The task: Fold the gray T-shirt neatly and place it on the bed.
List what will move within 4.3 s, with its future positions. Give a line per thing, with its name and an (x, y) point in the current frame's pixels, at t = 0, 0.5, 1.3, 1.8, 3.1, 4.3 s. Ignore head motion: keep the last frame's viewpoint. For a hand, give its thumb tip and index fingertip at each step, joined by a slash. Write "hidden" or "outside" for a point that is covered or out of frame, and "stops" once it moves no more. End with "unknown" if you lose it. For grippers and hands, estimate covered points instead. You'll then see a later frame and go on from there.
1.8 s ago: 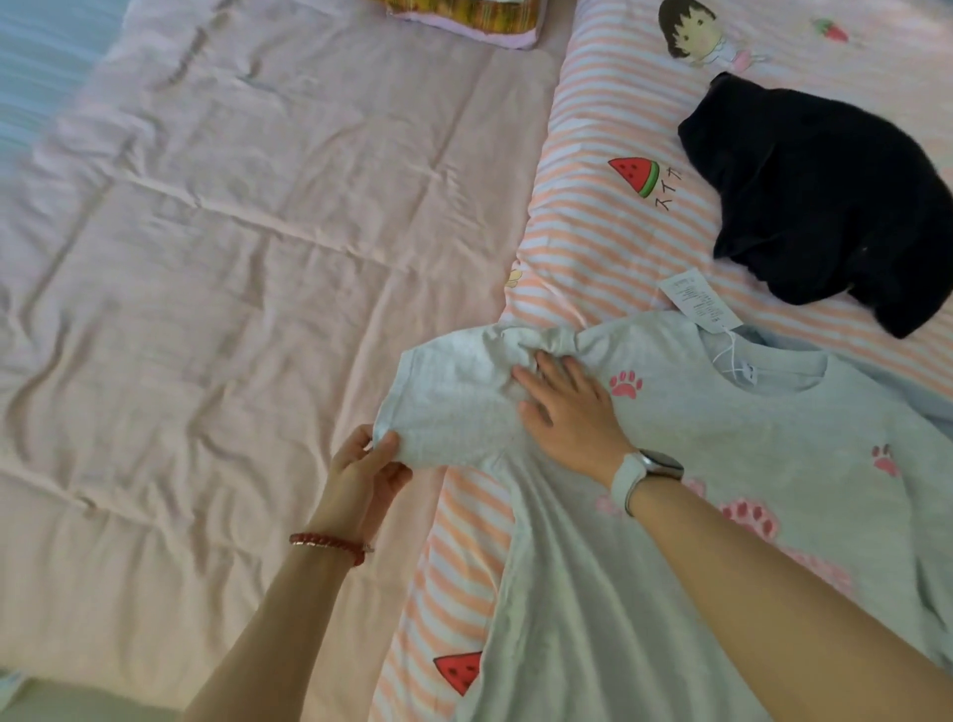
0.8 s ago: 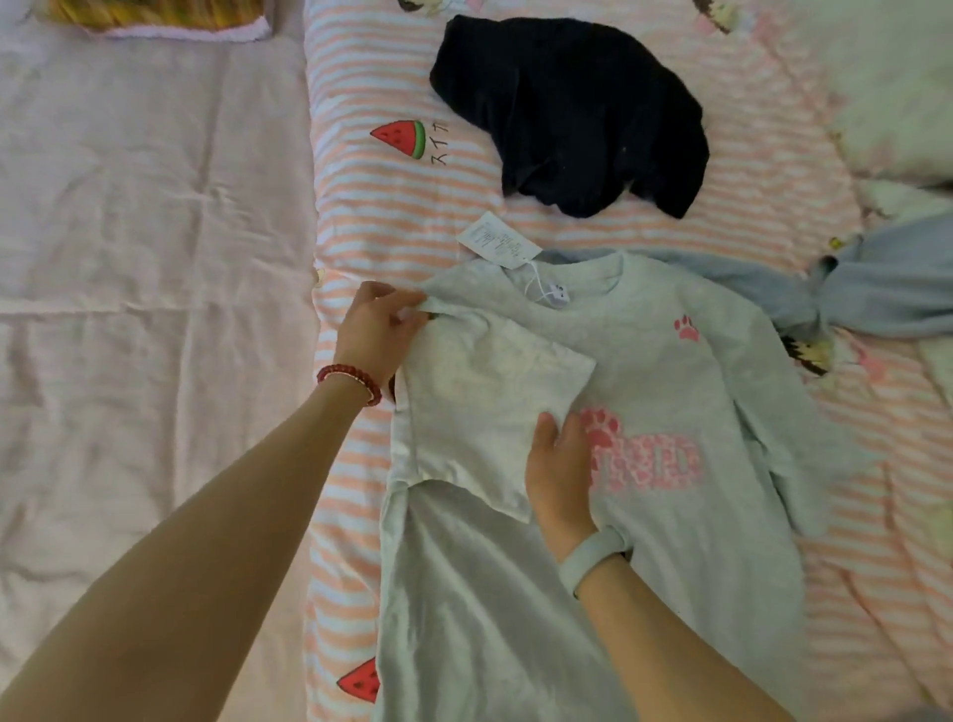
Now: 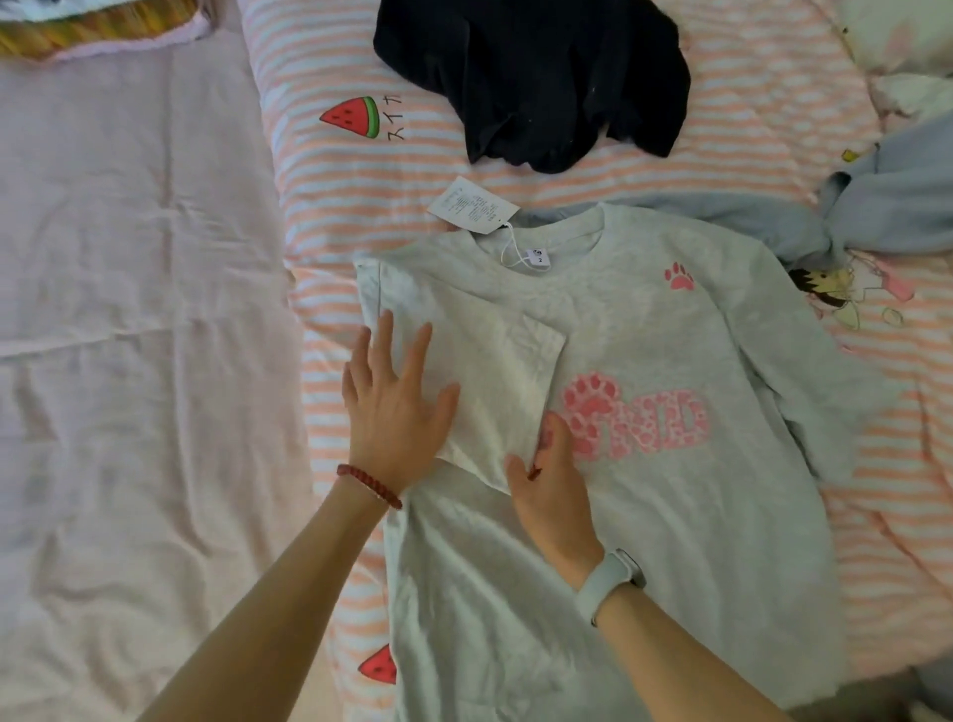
light gray T-shirt with pink paw print: (603, 469) (594, 486) (635, 454) (637, 427) (594, 479) (559, 444)
left hand: (458, 383)/(426, 324) (390, 487)/(396, 465) (772, 360)/(747, 315) (772, 356)/(760, 303) (581, 379)/(584, 398) (446, 275)/(397, 241)
right hand: (511, 450)/(537, 407) (502, 473)/(485, 430) (889, 353)/(886, 360) (866, 334)/(849, 360) (727, 488)/(692, 429) (605, 270)/(620, 181)

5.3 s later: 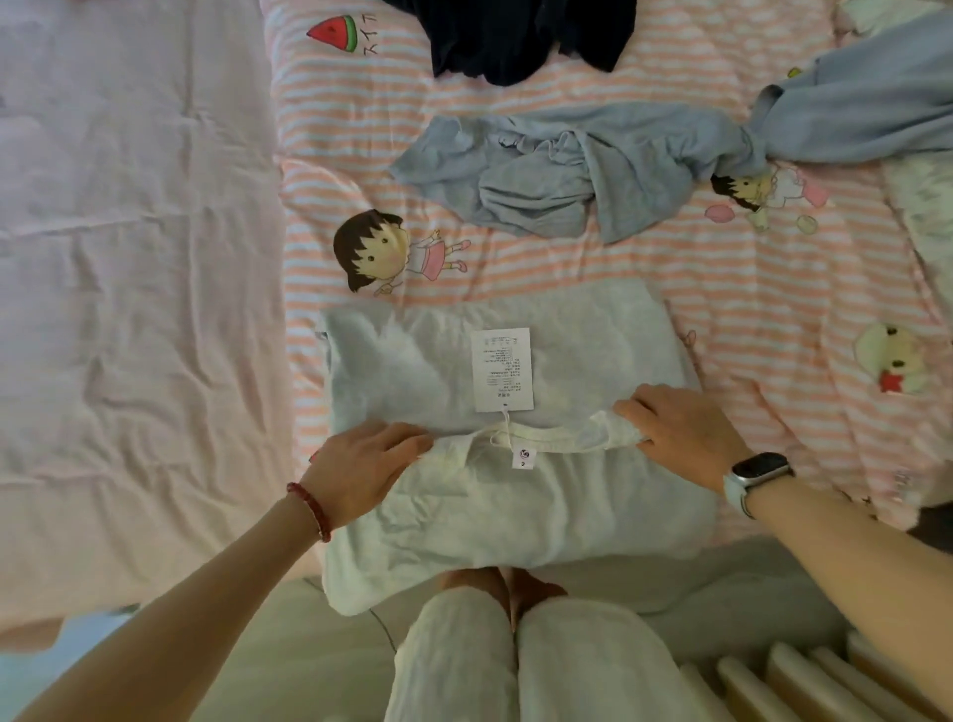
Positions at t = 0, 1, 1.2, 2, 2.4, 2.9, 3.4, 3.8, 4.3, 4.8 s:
light gray T-shirt with pink paw print: (514, 439) (511, 435) (509, 429) (517, 306) (512, 349) (514, 369) (512, 368) (507, 363) (503, 370) (522, 362)
left hand: (424, 446)/(429, 444) (427, 346)/(419, 304) (410, 332)/(399, 309) (342, 99)/(337, 93) (327, 328)/(346, 314) (373, 402)/(371, 381) (319, 267)/(326, 279) (366, 283)/(349, 252) (531, 336)/(515, 291) (590, 346)/(583, 297)
right hand: (652, 449)/(631, 417) (587, 323)/(585, 284) (593, 306)/(590, 276) (677, 122)/(673, 108) (668, 332)/(653, 307) (605, 440)/(605, 423) (550, 345)/(557, 307) (588, 335)/(595, 310) (706, 303)/(699, 295) (762, 293)/(741, 291)

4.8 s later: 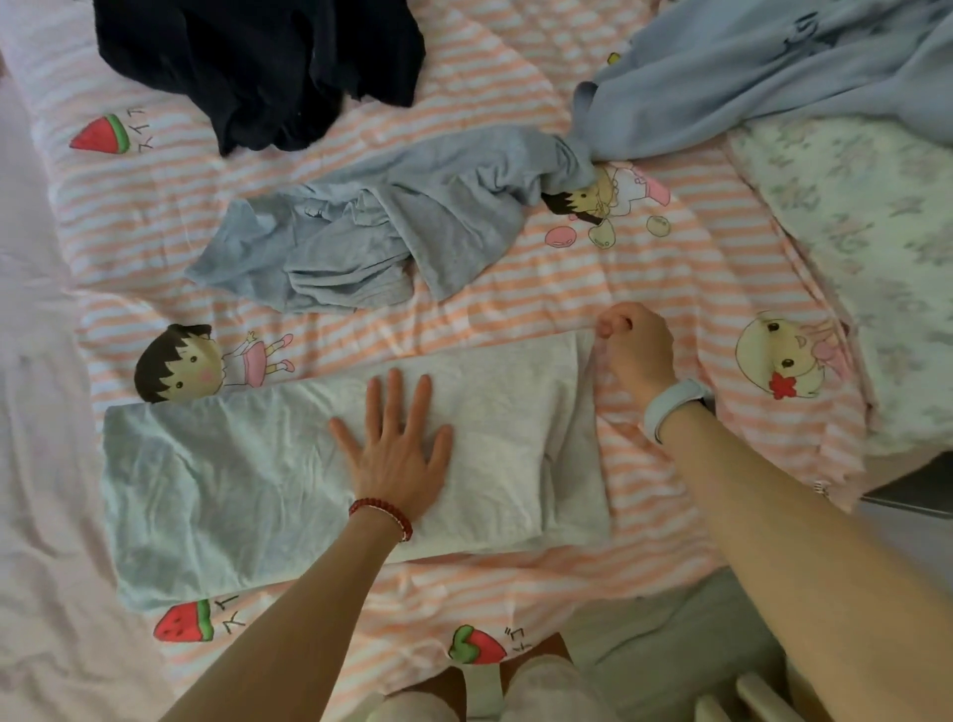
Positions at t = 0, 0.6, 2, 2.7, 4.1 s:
light gray T-shirt with pink paw print: (365, 464) (359, 470) (377, 469) (363, 473) (207, 512)
left hand: (445, 422)/(420, 371) (488, 482)/(469, 426) (333, 472)/(321, 419) (298, 455)/(281, 401) (62, 500)/(131, 504)
right hand: (619, 318)/(603, 317) (533, 501)/(543, 504) (382, 456)/(361, 410) (533, 394)/(571, 354) (92, 542)/(100, 483)

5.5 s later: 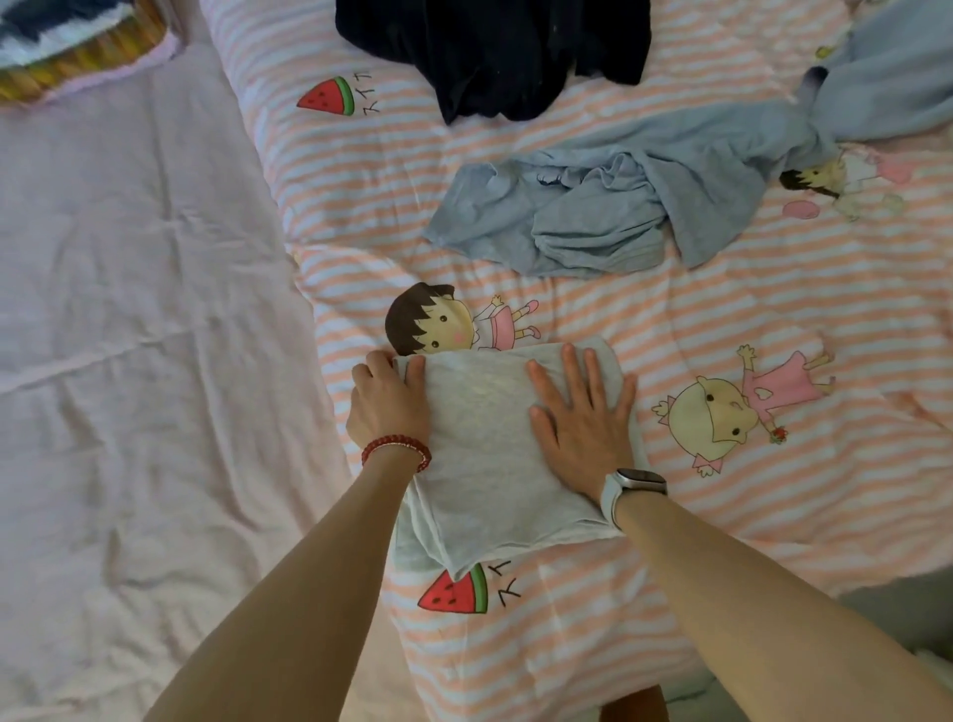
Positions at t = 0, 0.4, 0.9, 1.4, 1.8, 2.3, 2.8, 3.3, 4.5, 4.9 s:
light gray T-shirt with pink paw print: (514, 451) (521, 452) (515, 475) outside outside outside outside outside outside outside
left hand: (411, 351)/(385, 359) (432, 410)/(413, 429) (380, 470)/(397, 499) outside unknown
right hand: (534, 402)/(536, 355) (603, 439)/(622, 428) (617, 445)/(620, 422) outside outside outside unknown

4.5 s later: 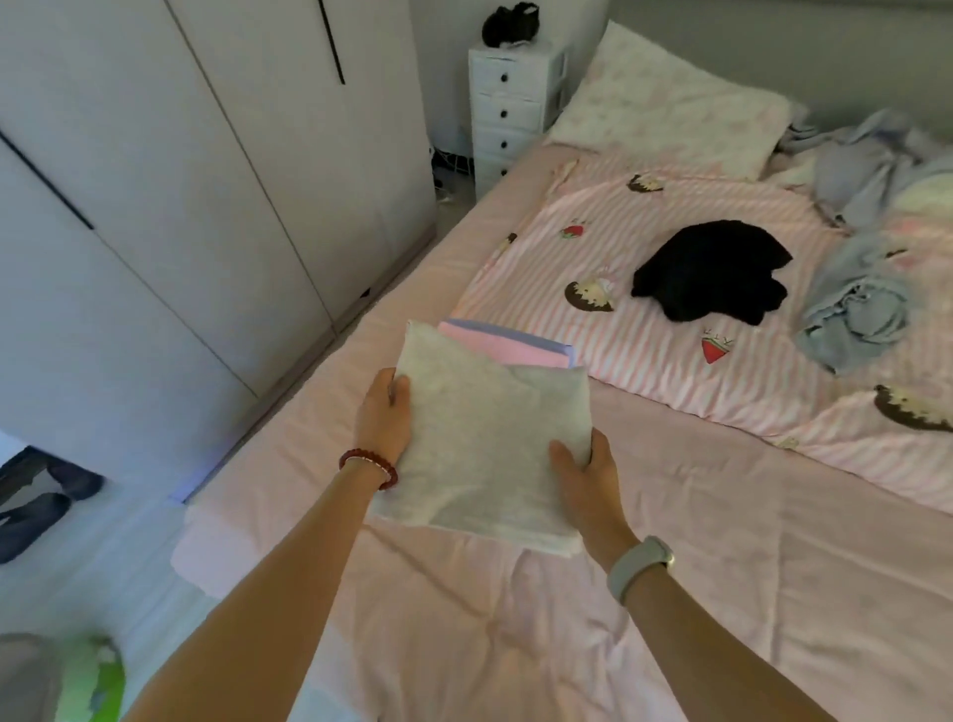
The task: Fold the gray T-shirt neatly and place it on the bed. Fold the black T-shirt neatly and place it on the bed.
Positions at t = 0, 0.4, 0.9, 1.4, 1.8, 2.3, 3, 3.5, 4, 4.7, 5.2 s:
light gray T-shirt with pink paw print: (484, 442) (475, 364) (474, 369) (485, 382) stops
black T-shirt: (710, 271) (710, 271) (710, 271) (710, 271) (710, 271) (710, 271) (710, 271) (707, 305) (679, 442) (633, 576) (755, 546)
left hand: (399, 375)/(410, 386) (423, 321)/(427, 331) (476, 347)/(478, 318) (488, 365)/(487, 336) (493, 348)/(493, 326) (623, 351)/(625, 320) (628, 364)/(618, 341) (619, 345)/(615, 343) (664, 517)/(652, 496) (634, 566)/(618, 559) (663, 501)/(679, 489)
right hand: (553, 441)/(566, 426) (529, 374)/(539, 364) (500, 378)/(512, 344) (506, 387)/(523, 356) (546, 372)/(547, 355) (670, 378)/(678, 362) (671, 318)/(682, 306) (686, 394)/(682, 393) (662, 599)/(654, 597) (669, 583)/(671, 578) outside

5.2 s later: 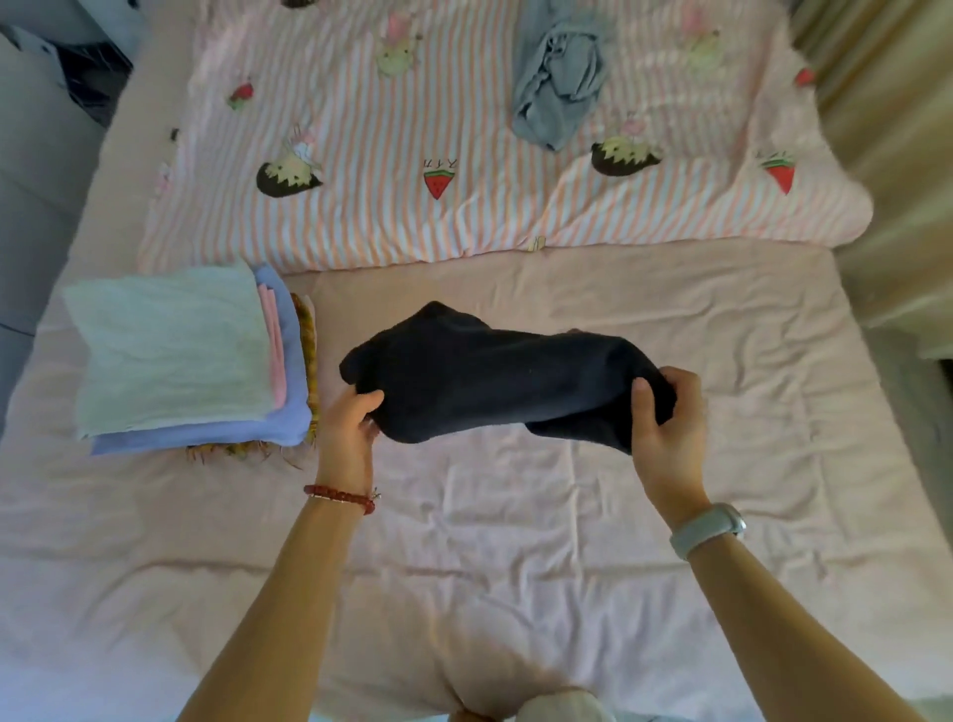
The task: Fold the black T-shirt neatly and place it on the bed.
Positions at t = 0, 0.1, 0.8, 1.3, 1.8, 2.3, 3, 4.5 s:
black T-shirt: (499, 375) (502, 403) (504, 503) (492, 516) (476, 536) (471, 560) (571, 580) (549, 504)
left hand: (380, 388)/(390, 368) (391, 455)/(403, 454) (404, 499)/(413, 505) (417, 528)/(408, 548) (372, 566)/(365, 581) (374, 563)/(373, 549) (402, 415)/(386, 408) (461, 604)/(455, 599)
right hand: (640, 379)/(651, 377) (627, 445)/(634, 445) (522, 474)/(530, 460) (494, 488)/(485, 467) (436, 480)/(419, 450) (532, 532)/(536, 520) (753, 495)/(736, 480) (682, 602)/(680, 603)

